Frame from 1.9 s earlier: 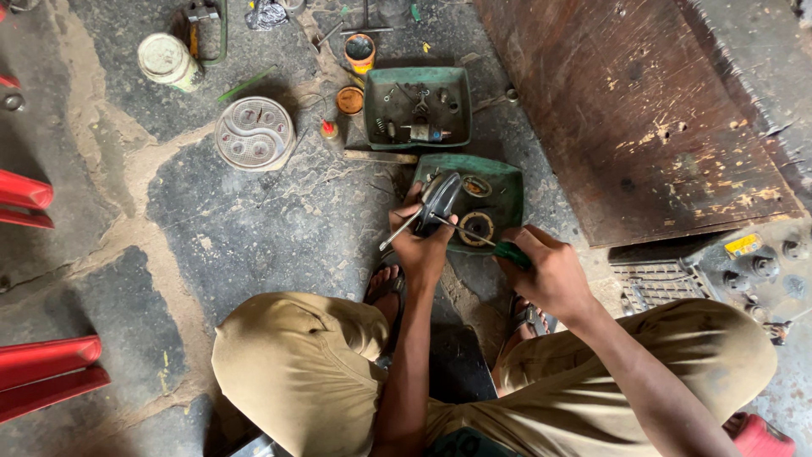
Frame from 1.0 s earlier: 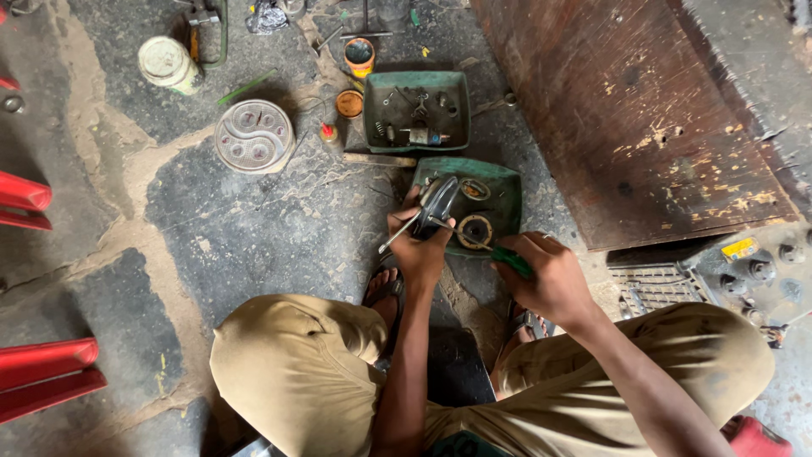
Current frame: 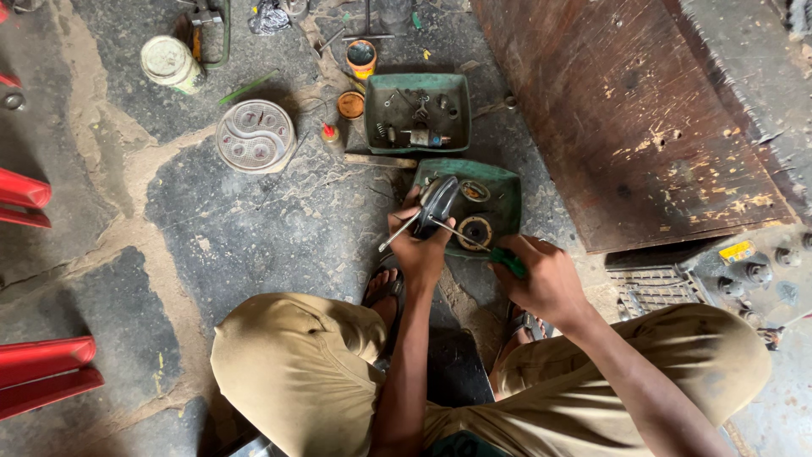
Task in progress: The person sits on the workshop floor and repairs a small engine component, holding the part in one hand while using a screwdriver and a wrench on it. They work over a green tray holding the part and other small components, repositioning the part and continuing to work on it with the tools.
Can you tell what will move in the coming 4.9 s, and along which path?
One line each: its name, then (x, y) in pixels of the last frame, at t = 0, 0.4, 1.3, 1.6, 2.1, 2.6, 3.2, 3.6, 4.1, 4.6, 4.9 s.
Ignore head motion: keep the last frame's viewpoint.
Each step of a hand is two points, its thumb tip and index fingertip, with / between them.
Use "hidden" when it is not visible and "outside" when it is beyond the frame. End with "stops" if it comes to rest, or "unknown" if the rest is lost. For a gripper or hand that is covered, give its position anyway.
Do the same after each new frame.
right hand: (496, 266)/(497, 245) (498, 263)/(500, 252) (491, 264)/(504, 241) (495, 261)/(504, 251) (504, 258)/(506, 259) (489, 262)/(500, 242) (491, 260)/(494, 238) (496, 263)/(498, 244) (501, 264)/(500, 254) (504, 265)/(503, 256) (499, 266)/(500, 246)

